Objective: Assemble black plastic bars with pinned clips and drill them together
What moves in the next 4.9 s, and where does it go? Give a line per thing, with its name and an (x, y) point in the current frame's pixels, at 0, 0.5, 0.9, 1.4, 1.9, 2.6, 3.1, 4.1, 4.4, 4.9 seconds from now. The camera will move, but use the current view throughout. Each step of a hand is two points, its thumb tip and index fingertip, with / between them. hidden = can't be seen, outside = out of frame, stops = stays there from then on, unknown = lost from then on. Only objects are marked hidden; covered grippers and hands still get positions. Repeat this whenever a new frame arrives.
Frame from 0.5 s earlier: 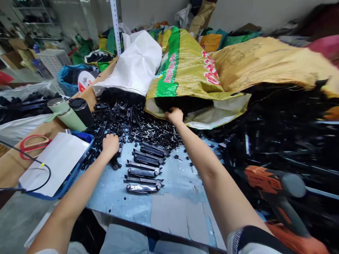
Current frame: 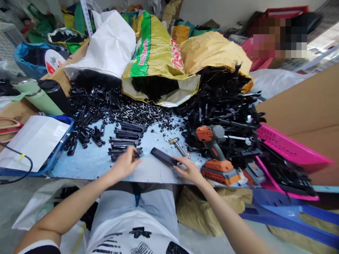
black plastic channel bar: (164, 158) (155, 167) (153, 161) (151, 158) (149, 164) (146, 167) (145, 168) (141, 167) (140, 165) (142, 163)
black plastic forked bar: hidden hidden hidden hidden hidden (240, 113) (168, 172) (164, 176) (164, 171) (162, 166)
short black plastic clip: (136, 154) (144, 161) hidden hidden hidden hidden hidden hidden hidden hidden
left hand: (139, 157)/(136, 150) (145, 163)/(146, 156) (150, 169)/(153, 160) (149, 163)/(152, 155) (147, 164)/(153, 159) (159, 169)/(156, 155) (160, 164)/(156, 170) (159, 184)/(157, 164) (159, 177)/(156, 160) (157, 161)/(157, 155)
right hand: (176, 166)/(173, 158) (156, 158)/(150, 149) (158, 167)/(154, 154) (154, 166)/(152, 152) (195, 107)/(196, 107) (234, 118)/(240, 114) (169, 175)/(166, 170) (165, 180)/(168, 176) (166, 176)/(169, 172) (164, 170)/(165, 169)

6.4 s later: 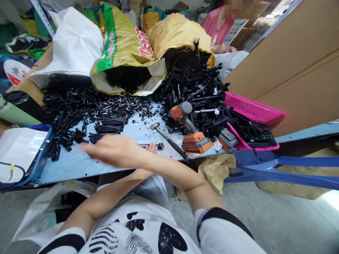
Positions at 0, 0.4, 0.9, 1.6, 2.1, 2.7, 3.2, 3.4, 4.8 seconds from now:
small black-handled hammer: (169, 140) (168, 140) (164, 153) (171, 143) stops
black plastic channel bar: (127, 151) (127, 151) (126, 151) (121, 157) (128, 155) (130, 150) (128, 152) (128, 152) (137, 153)
black plastic forked bar: (151, 146) (149, 148) (147, 148) (141, 154) (148, 154) (152, 153) (153, 153) (153, 153) (148, 151)
left hand: (158, 161)/(158, 149) (166, 164)/(158, 147) (164, 165)/(157, 147) (138, 162)/(133, 149) (144, 161)/(141, 150) (128, 128)/(129, 129) (121, 147)/(120, 150) (122, 147)/(121, 150) (137, 160)/(139, 150)
right hand: (101, 157)/(87, 145) (168, 143)/(173, 142) (165, 157)/(162, 162) (141, 157)/(144, 153) (149, 156)/(152, 152) (145, 126)/(144, 126) (144, 145)/(144, 146) (145, 146)/(143, 146) (148, 156)/(143, 147)

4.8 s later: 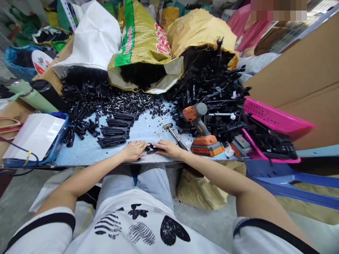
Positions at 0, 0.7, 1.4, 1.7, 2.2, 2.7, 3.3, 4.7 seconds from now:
orange and gray cordless drill: (202, 129) (202, 129) (203, 131) (200, 132) (199, 131) (199, 130) (201, 131) (124, 97)
black plastic channel bar: (147, 148) (141, 199) (107, 156) (115, 155) stops
right hand: (157, 152)/(152, 144) (147, 177)/(133, 170) (199, 127)/(210, 122) (185, 123)/(188, 123) (186, 122)/(190, 123) (186, 122)/(191, 124) (184, 123)/(190, 123) (117, 107)/(121, 105)

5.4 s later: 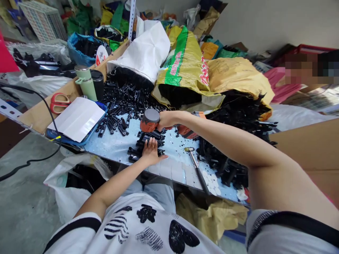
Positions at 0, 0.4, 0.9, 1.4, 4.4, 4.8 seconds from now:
orange and gray cordless drill: (169, 123) (169, 130) (166, 140) (160, 144) hidden (197, 127)
left hand: (167, 156)/(157, 141) (166, 159)/(157, 144) (166, 159)/(157, 144) (165, 158)/(157, 143) (159, 136)/(157, 127) (158, 136)/(156, 127)
right hand: (159, 133)/(160, 130) (158, 139)/(158, 135) (156, 150)/(159, 148) (150, 155)/(152, 151) unknown

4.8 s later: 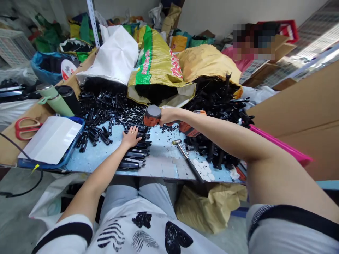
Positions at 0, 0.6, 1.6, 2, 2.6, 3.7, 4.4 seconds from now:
orange and gray cordless drill: (171, 119) (171, 129) (174, 148) (170, 156) (212, 148) (187, 161) (210, 149)
left hand: (141, 137)/(138, 128) (146, 150)/(141, 141) (140, 167)/(137, 152) (140, 167)/(138, 152) (143, 166)/(142, 162) (124, 169)/(124, 163) (128, 169)/(128, 165)
right hand: (159, 127)/(159, 124) (160, 138)/(159, 135) (159, 158)/(160, 154) (161, 168)/(158, 162) (199, 141)/(201, 140) (167, 154)/(178, 143) (202, 142)/(202, 138)

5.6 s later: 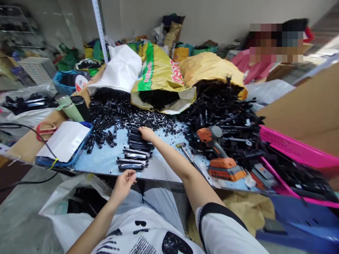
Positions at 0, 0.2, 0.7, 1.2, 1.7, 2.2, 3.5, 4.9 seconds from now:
small black-handled hammer: (190, 158) (190, 158) (190, 158) (190, 158) (192, 164) (183, 165) (168, 164) (168, 164)
black plastic channel bar: (131, 167) (131, 167) (131, 167) (131, 167) (131, 167) (131, 167) (127, 184) hidden
bunch of assembled black bars: (139, 135) (138, 137) (131, 141) (153, 147) (173, 161) (173, 160) (137, 161) hidden
left hand: (135, 174)/(134, 173) (132, 179)/(132, 182) (132, 183)/(133, 185) (141, 179)/(141, 180) (173, 184)/(171, 172) (185, 188)/(178, 164) (123, 177)/(126, 177) (103, 145)/(93, 141)
right hand: (142, 134)/(139, 131) (140, 137)/(136, 129) (134, 148)/(133, 137) (152, 152)/(152, 144) (190, 165)/(194, 164) (188, 169)/(188, 173) (128, 152)/(133, 145) (110, 181)/(107, 173)

